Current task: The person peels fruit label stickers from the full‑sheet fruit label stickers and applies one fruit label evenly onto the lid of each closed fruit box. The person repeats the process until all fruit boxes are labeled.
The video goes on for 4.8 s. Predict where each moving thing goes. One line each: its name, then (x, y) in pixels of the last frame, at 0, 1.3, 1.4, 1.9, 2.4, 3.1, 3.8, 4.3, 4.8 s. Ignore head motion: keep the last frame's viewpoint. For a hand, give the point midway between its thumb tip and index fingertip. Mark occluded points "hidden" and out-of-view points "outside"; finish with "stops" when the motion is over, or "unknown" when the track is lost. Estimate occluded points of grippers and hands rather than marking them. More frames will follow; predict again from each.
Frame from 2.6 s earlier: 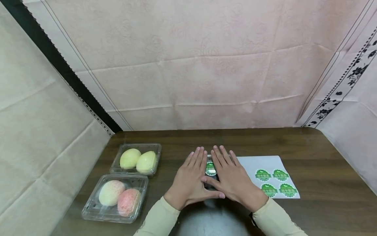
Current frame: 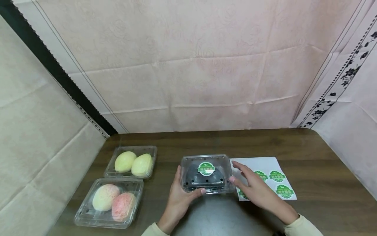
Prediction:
clear box of dark fruit: (207, 174) (206, 168) (206, 168) (206, 168) (207, 167) (212, 164) (219, 159) (224, 156) (228, 155)
white sheet of green fruit labels: (263, 178) (275, 187) stops
left hand: (189, 178) (189, 173) (189, 173) (189, 173) (190, 173) (190, 168) (199, 166) (206, 164) (212, 164)
right hand: (229, 169) (248, 190) (248, 188) (232, 169) (230, 167) (235, 160) (240, 152) (245, 148) (249, 145)

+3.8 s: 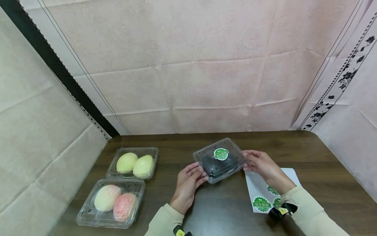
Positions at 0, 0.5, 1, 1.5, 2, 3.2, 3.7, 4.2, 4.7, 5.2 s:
clear box of dark fruit: (220, 161) (224, 158) (229, 156) (234, 153) (241, 151) (245, 146) (246, 143) (247, 141) stops
left hand: (200, 167) (207, 165) (212, 165) (216, 163) (227, 161) (234, 158) (232, 153) (231, 150) stops
right hand: (241, 153) (245, 150) (249, 147) (255, 146) (263, 146) (269, 146) (270, 144) (270, 143) stops

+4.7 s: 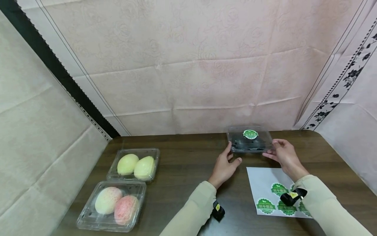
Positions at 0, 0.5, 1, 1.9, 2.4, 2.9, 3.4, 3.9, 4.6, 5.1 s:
clear box of yellow fruit: (134, 165) (134, 165) (134, 165) (134, 165) (134, 165) (134, 165) (134, 165) (133, 165) (136, 164) (144, 164)
left hand: (234, 149) (232, 150) (224, 167) (177, 187) (156, 187) (139, 186) stops
right hand: (272, 141) (274, 141) (262, 152) (207, 173) (181, 169) (171, 167) (161, 164) (151, 162) (153, 164) (162, 163)

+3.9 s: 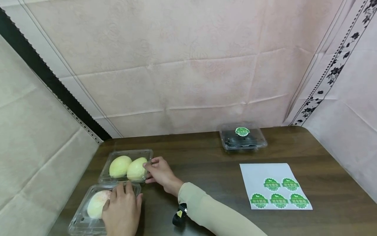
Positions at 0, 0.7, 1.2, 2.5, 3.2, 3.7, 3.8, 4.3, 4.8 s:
clear box of yellow fruit: (127, 167) (129, 166) (138, 165) (161, 166) (170, 167) (175, 167) (175, 167) (177, 167) (185, 169)
left hand: (134, 190) (134, 190) (134, 190) (144, 169) (146, 160) (150, 163) (150, 164) (151, 167) (159, 167)
right hand: (145, 163) (147, 165) (156, 164) (181, 164) (190, 163) (194, 164) (194, 162) (194, 161) (203, 162)

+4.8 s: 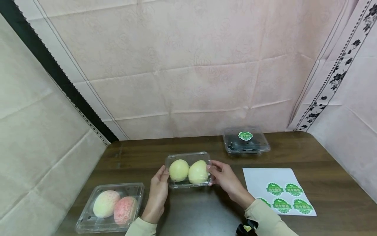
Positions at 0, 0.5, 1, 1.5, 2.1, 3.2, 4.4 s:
clear box of yellow fruit: (188, 170) (195, 171) (204, 174) (206, 176) stops
left hand: (163, 168) (170, 168) (179, 171) (183, 173) (182, 175) (182, 179) (182, 180)
right hand: (206, 165) (214, 166) (224, 169) (226, 171) (227, 171) (277, 172) (282, 180)

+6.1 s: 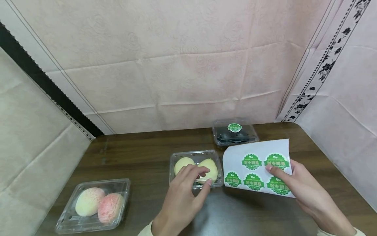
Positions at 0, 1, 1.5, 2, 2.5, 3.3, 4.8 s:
white sheet of green fruit labels: (257, 167) (216, 159) (225, 158) (229, 156) (228, 157) (224, 153) (224, 153)
round green fruit label sticker: (252, 162) (209, 154) (212, 156) (215, 159) (213, 159) (206, 153) (210, 155)
left hand: (209, 177) (214, 162) (215, 162) (215, 163) (213, 161) (203, 156) (208, 160)
right hand: (262, 166) (221, 158) (219, 161) (218, 161) (219, 161) (226, 157) (225, 158)

